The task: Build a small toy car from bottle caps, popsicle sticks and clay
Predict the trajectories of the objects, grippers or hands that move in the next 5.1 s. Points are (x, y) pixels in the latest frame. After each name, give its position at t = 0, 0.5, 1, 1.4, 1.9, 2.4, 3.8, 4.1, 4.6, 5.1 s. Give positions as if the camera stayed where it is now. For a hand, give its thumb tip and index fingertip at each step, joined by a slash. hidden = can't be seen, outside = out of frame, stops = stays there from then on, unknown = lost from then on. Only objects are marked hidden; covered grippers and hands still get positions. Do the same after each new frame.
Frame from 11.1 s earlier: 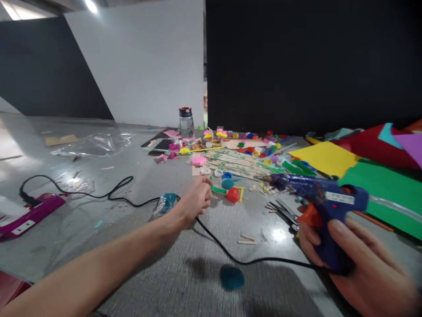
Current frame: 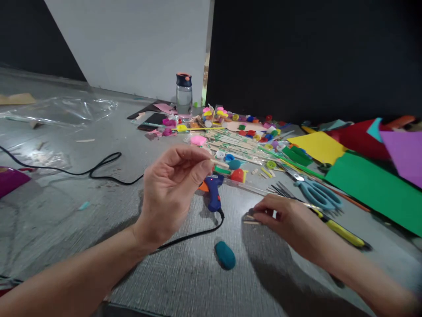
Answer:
short wooden stick: (220, 164) (240, 190) (254, 211) (261, 215) (260, 214) (261, 213) (261, 219) (261, 212) (260, 216) (261, 212)
short wooden stick: (251, 222) (251, 221) (266, 211) (261, 222) (260, 221) (259, 221) (259, 226) (262, 216) (259, 220) (259, 215)
left hand: (214, 164)/(211, 157) (235, 189)/(234, 188) (250, 210)/(250, 211) (254, 216)/(255, 217) (257, 218)/(256, 214) (257, 217)/(262, 215) (257, 221)/(260, 225) (253, 211)/(254, 214) (255, 214)/(256, 218) (245, 192)/(249, 197)
right hand: (255, 211)/(255, 217) (258, 219)/(258, 226) (270, 215)/(271, 221) (266, 223)/(270, 229) (268, 228)/(271, 234) (265, 226)/(267, 231) (259, 229)/(262, 245) (266, 220)/(256, 219) (259, 225)/(261, 244) (266, 222)/(271, 245)

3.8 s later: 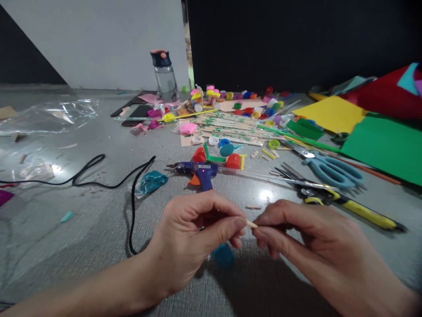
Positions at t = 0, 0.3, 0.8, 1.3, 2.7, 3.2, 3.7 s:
short wooden stick: (250, 224) (248, 214) (249, 218) (253, 210) (238, 228) (235, 225) (238, 222)
short wooden stick: (253, 226) (251, 218) (250, 222) (251, 213) (237, 231) (235, 227) (240, 223)
left hand: (249, 222)/(252, 228) (242, 210)/(243, 215) (245, 214)/(246, 220) (226, 189)/(236, 193) (232, 206)/(236, 204) (238, 215)/(242, 216) (237, 217)/(233, 224)
right hand: (255, 229)/(258, 248) (261, 219)/(249, 218) (253, 225)/(258, 247) (263, 220)/(271, 247) (256, 227)/(256, 235) (261, 225)/(261, 233) (241, 197)/(242, 204)

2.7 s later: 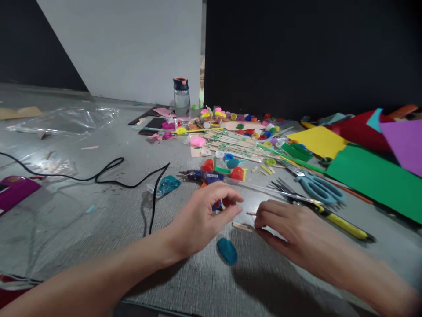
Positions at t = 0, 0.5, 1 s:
short wooden stick: (243, 225) (242, 220) (246, 216)
short wooden stick: (242, 228) (242, 222) (247, 217)
left hand: (240, 205)/(243, 204) (245, 212)/(247, 214) (245, 211)/(241, 217)
right hand: (257, 227)/(256, 234) (261, 222)/(261, 230) (250, 195)/(249, 202)

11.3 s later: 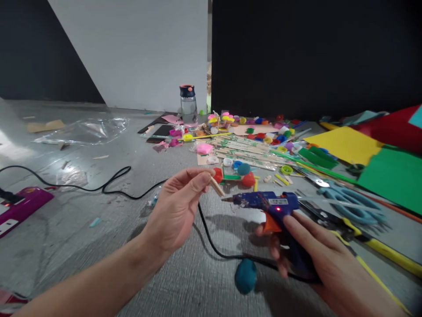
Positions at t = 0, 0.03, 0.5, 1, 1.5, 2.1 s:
blue hot glue gun: (277, 211) (277, 211) (267, 197) (183, 153) (182, 162) (182, 162)
short wooden stick: (217, 186) (217, 187) (234, 224) (216, 258) (214, 221) (243, 224)
short wooden stick: (216, 188) (216, 189) (233, 227) (213, 260) (211, 223) (241, 226)
left hand: (212, 173)/(211, 172) (212, 173)/(211, 172) (235, 205)/(236, 207) (220, 226)/(217, 226) (212, 194)/(210, 201) (243, 208)/(240, 210)
right hand: (284, 212)/(265, 226) (281, 210)/(265, 224) (264, 195)/(255, 207) (177, 146)/(174, 154) (194, 165)/(197, 172) (266, 231)/(272, 241)

